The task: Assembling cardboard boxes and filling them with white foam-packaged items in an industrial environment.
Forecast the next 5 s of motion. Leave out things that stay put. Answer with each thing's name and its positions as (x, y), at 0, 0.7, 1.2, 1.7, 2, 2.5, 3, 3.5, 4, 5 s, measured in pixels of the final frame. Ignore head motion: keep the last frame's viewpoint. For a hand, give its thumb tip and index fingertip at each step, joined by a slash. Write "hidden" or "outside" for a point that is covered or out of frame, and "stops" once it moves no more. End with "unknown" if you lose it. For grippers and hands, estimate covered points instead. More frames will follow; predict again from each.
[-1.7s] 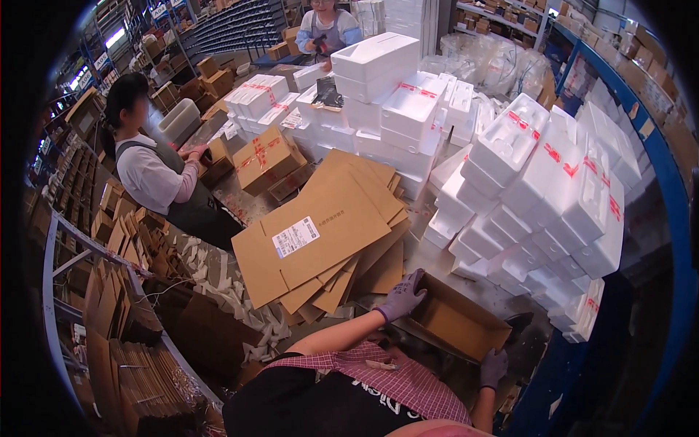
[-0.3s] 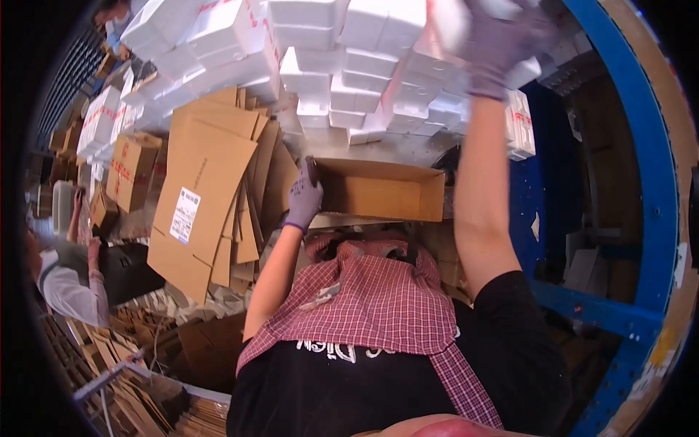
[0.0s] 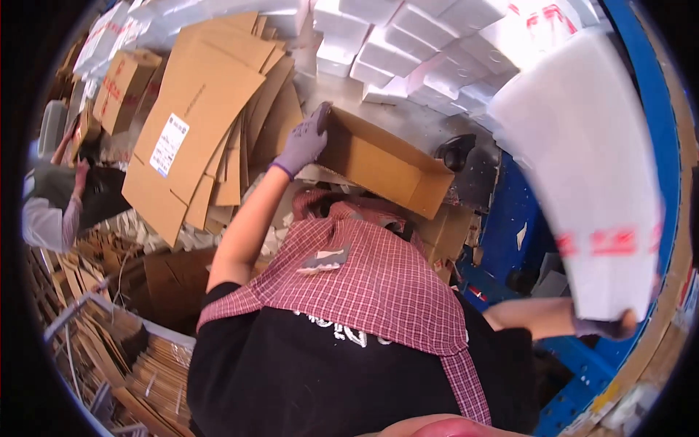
brown cardboard box: (382, 162) (391, 162) (390, 164) (386, 174) (400, 196) (386, 171) (388, 181) (392, 185) (364, 165) (399, 165)
white foam package with red tape: (590, 175) (380, 161) (380, 161) hidden hidden hidden hidden hidden hidden hidden
black tape dispenser: (455, 152) (455, 152) (455, 152) (455, 152) (463, 148) (420, 178) (416, 195) (484, 230) (362, 138) (424, 203)
left hand: (326, 127)/(327, 101) (338, 118)/(337, 111) (354, 120)/(339, 99) (354, 117)/(342, 110) (361, 151)/(357, 143) (387, 187)/(387, 167) (314, 157)/(306, 158) (342, 132)/(330, 115) (314, 159)/(318, 151) (372, 187)/(369, 191)
right hand: (635, 315)/(651, 261) (432, 214)/(462, 192) (412, 180)/(422, 174) (437, 158)/(437, 158) (447, 154)/(447, 162) (427, 185)/(424, 187) (429, 197)/(436, 204) (487, 230)/(482, 230) (374, 146)/(375, 153) (452, 203)/(444, 213)

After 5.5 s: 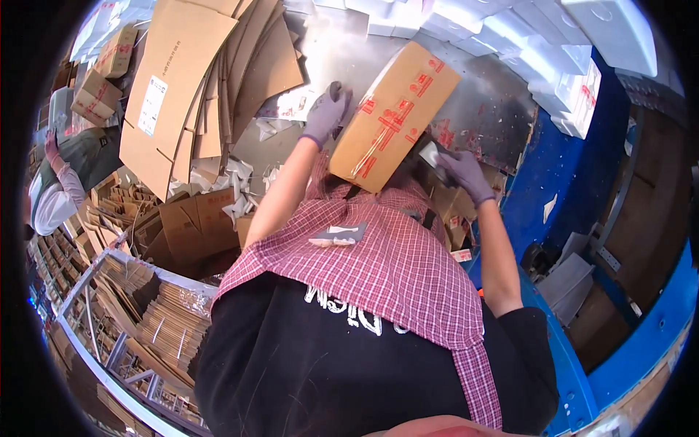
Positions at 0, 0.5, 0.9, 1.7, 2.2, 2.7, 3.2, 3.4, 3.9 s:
brown cardboard box: (393, 117) (325, 99) (345, 103) hidden hidden hidden hidden hidden hidden
black tape dispenser: (435, 160) (415, 140) (438, 112) (517, 114) stops
brown cardboard box: (173, 93) (173, 93) (173, 93) (163, 90) (184, 88) (198, 79) (383, 106) (385, 103) (396, 118)
left hand: (354, 102)/(349, 101) (290, 78)/(285, 77) (307, 96)/(303, 87) (210, 52)/(178, 34) (223, 94)/(202, 76) (154, 117)/(157, 101) (337, 39)/(309, 19) (314, 69)/(301, 30) (337, 69)/(331, 50)
right hand: (441, 162)/(447, 174) (411, 136)/(420, 144) (420, 123)/(440, 124) unknown

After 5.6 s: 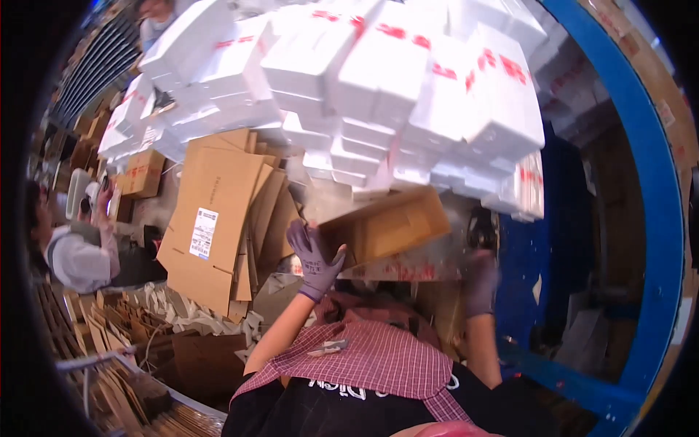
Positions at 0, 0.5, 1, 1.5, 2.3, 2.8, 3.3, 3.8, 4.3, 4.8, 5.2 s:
black tape dispenser: (482, 228) (482, 228) (482, 228) (482, 228) (482, 228) (482, 228) (482, 228) (482, 228) (485, 229) (424, 257) (388, 268)
brown cardboard box: (380, 227) (399, 249) (367, 249) (378, 251) (387, 257) (397, 262) (396, 257) (402, 273) (402, 272) (393, 271) (387, 270)
white foam package with red tape: (502, 93) (516, 86) (471, 252) (452, 268) (391, 256) (398, 263) hidden hidden hidden hidden hidden
left hand: (341, 244)/(316, 222) (346, 241)/(331, 213) (350, 238)/(343, 209) (354, 233)/(347, 206) (345, 215)/(348, 209) (365, 237)/(360, 228) (350, 221)/(334, 210) (371, 234)/(360, 227) (369, 234)/(356, 226) (366, 232)/(355, 223) (361, 248)/(363, 257)
right hand: (487, 256)/(480, 254) (506, 124)/(552, 123) (573, 311)/(574, 241) (505, 308)/(514, 241) (423, 291)/(437, 252) (411, 282)/(420, 272) (409, 265)/(417, 244) (463, 252)/(474, 256) (473, 230)/(486, 229) (441, 256)/(429, 263) (401, 269)/(404, 270)

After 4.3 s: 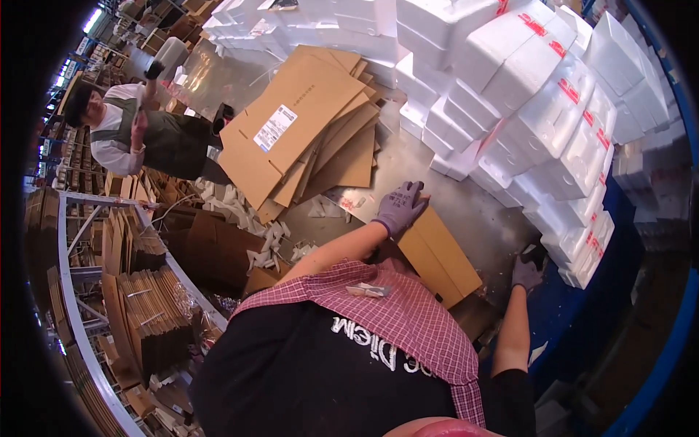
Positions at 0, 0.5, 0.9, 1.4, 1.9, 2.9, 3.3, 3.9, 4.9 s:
black tape dispenser: (532, 260) (461, 241) (424, 238) (429, 247) (477, 307) (432, 300) (459, 273) (480, 248) (434, 281)
brown cardboard box: (437, 253) (430, 248) (424, 243) (423, 232) (416, 238) (431, 222) (407, 237) (410, 230) (421, 231)
left hand: (427, 200)/(419, 187) (425, 198)/(418, 184) (412, 208)/(410, 219) (384, 184)/(379, 181) (393, 171)/(391, 149) (407, 180)/(415, 165) (365, 233)/(358, 202) (373, 220)/(369, 209) (406, 191)/(404, 188)
right hand: (520, 255)/(532, 262) (480, 257)/(465, 258) (438, 249)/(440, 253) (446, 263)/(454, 275) (485, 336)/(485, 342) (440, 316)/(441, 318) (471, 274)/(464, 270) (478, 244)/(472, 247) (448, 286)/(448, 273)

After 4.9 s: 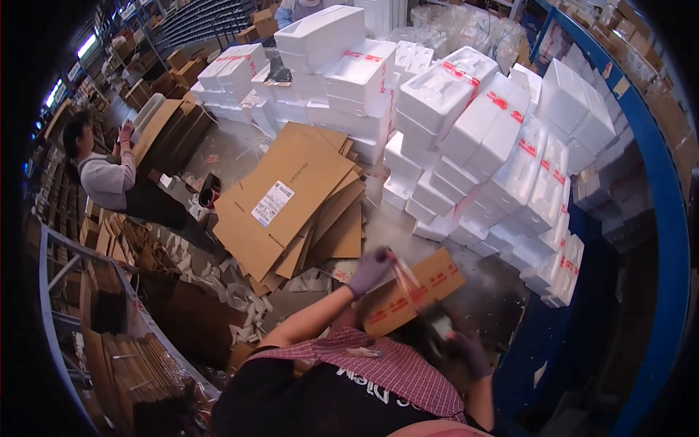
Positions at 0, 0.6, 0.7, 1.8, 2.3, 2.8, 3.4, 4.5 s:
black tape dispenser: (439, 327) (390, 299) (399, 305) (454, 301) (473, 304) (492, 307) stops
brown cardboard box: (412, 292) (389, 268) (392, 270) (394, 272) (448, 287) (691, 265) hidden hidden
brown cardboard box: (284, 197) (284, 197) (284, 197) (284, 197) (284, 197) (284, 197) (272, 185) (419, 288)
left hand: (394, 259)/(391, 257) (378, 273)/(375, 259) (381, 270)/(373, 258) (375, 278)/(371, 266) (439, 351)/(450, 309) (375, 181)/(365, 143) (262, 207)/(261, 191) (404, 233)/(386, 205)
right hand: (448, 332)/(444, 322) (401, 306)/(405, 311) (413, 313)/(415, 313) (442, 308)/(452, 312) (453, 325)/(438, 308) (653, 309)/(669, 310) (427, 267)/(426, 253) (467, 347)/(468, 344)

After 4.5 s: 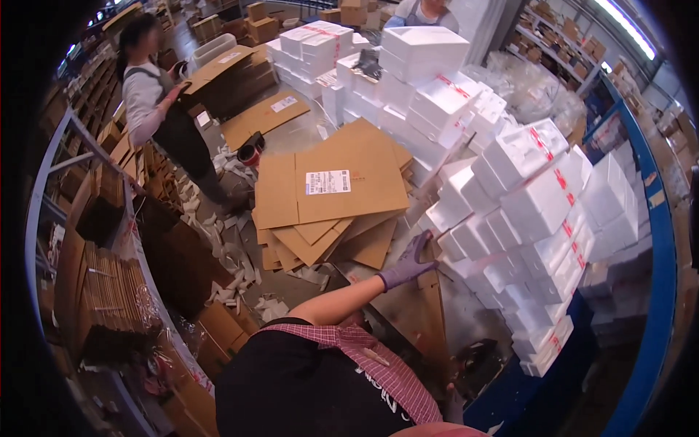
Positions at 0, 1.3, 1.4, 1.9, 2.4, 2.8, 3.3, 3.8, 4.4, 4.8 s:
brown cardboard box: (431, 317) (425, 306) (428, 306) (439, 318) (444, 329) (452, 299) (431, 307) (429, 312) (425, 313) (441, 319)
white foam package with red tape: hidden (556, 331) (556, 331) (556, 331) (556, 331) (556, 331) (544, 329) (550, 378) (459, 315) (459, 313)
left hand: (437, 263)/(431, 231) (417, 249)/(410, 227) (420, 260)/(414, 234) (417, 354)/(433, 334) (401, 349)/(406, 339) (432, 296)/(441, 282) (413, 257)/(415, 245) (421, 262)/(424, 251) (434, 261)/(434, 256) (421, 292)/(419, 275)
right hand: (448, 385)/(448, 383) (411, 337)/(449, 311) (409, 338)/(447, 311) (423, 357)/(413, 345) (428, 328)/(447, 325) (479, 326)/(484, 327) (525, 335)/(541, 343) (545, 416)/(573, 403) (453, 358)/(478, 336) (441, 358)/(446, 357)

